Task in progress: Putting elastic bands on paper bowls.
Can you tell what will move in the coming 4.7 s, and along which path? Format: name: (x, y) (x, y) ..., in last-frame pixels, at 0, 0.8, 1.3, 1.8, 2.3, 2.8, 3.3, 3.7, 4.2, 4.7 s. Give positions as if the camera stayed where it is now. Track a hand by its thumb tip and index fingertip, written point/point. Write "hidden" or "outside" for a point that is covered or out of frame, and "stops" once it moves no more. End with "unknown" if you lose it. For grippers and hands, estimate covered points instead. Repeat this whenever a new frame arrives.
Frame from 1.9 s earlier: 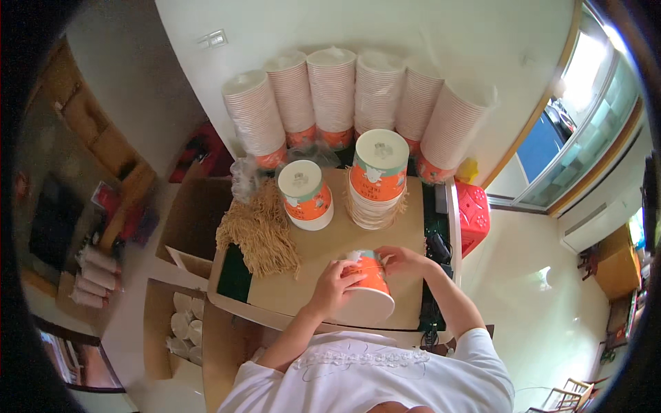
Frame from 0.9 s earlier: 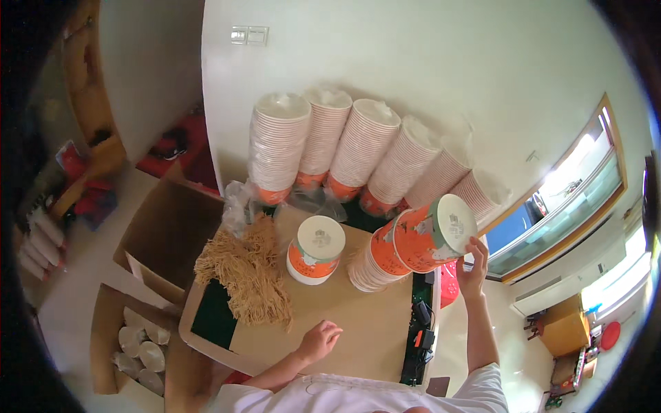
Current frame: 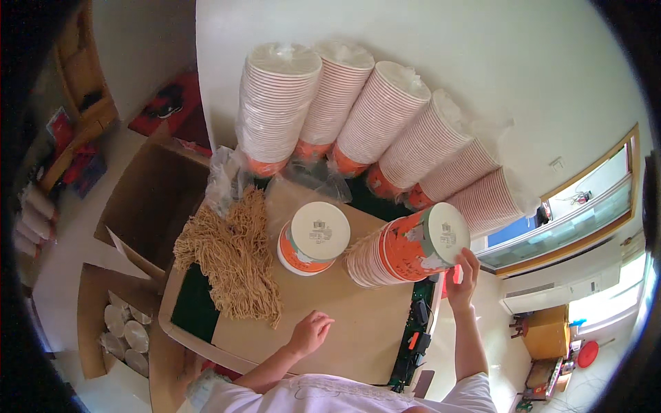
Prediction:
orange and green paper bowl: (316, 235) (316, 235) (316, 235) (316, 235) (316, 235) (312, 234) (311, 230) (315, 222) (326, 318) (349, 348)
left hand: (329, 326)/(332, 323) (353, 307)/(357, 301) (383, 286)/(390, 272) (355, 297)/(357, 291) (267, 242)/(266, 239) (269, 231)/(272, 234) (274, 233)/(276, 235) (272, 226)/(274, 227) (241, 278)/(242, 270) (225, 362)/(225, 362)
right hand: (455, 270)/(460, 255) (456, 279)/(463, 259) (449, 258)/(449, 252) (446, 257)/(446, 250) (345, 274)/(340, 269) (331, 259)/(331, 265) (334, 251)/(336, 261) (338, 246)/(337, 255) (363, 330)/(361, 326) (354, 376)/(356, 372)

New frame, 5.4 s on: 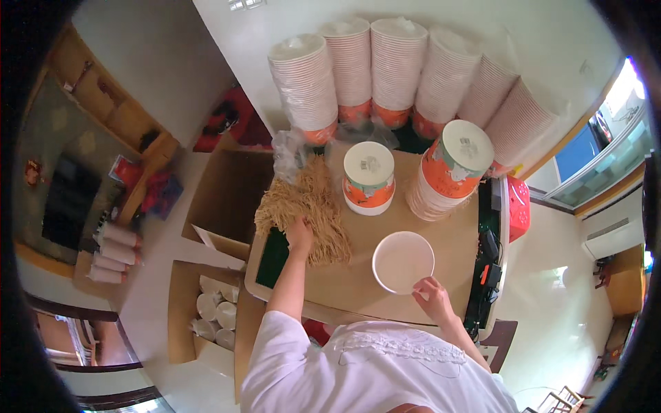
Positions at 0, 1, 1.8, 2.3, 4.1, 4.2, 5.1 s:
orange and green paper bowl: (403, 262) (407, 265) (407, 265) (407, 265) (407, 265) (407, 265) (402, 300)
tan elastic cord: hidden (373, 295) (399, 274) (395, 282) (409, 275) (412, 273) (381, 289)
left hand: (309, 224)/(305, 224) (372, 304)/(370, 303) (387, 277)/(390, 265) (394, 282)/(393, 284) (396, 272)/(392, 274) (395, 263)/(391, 264) (372, 296)/(375, 282)
right hand: (417, 295)/(417, 289) (373, 292)/(370, 296) (415, 275)/(408, 265) (404, 287)/(400, 277) (419, 290)/(421, 287) (434, 287)/(436, 285) (384, 291)/(385, 291)

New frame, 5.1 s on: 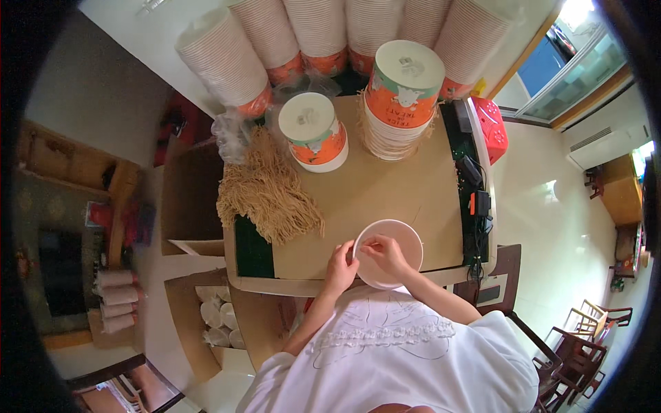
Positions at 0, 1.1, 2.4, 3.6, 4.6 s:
tan elastic cord: (362, 248) (360, 245) (365, 234) (384, 212) (374, 221)
left hand: (354, 257)/(353, 242) (352, 250)/(354, 243) (360, 231)/(362, 234) (381, 217)/(380, 217) (370, 224)/(363, 225)
right hand: (366, 249)/(367, 248) (363, 247)/(364, 246) (369, 236)/(369, 230) (388, 196)/(391, 208) (387, 216)/(387, 215)

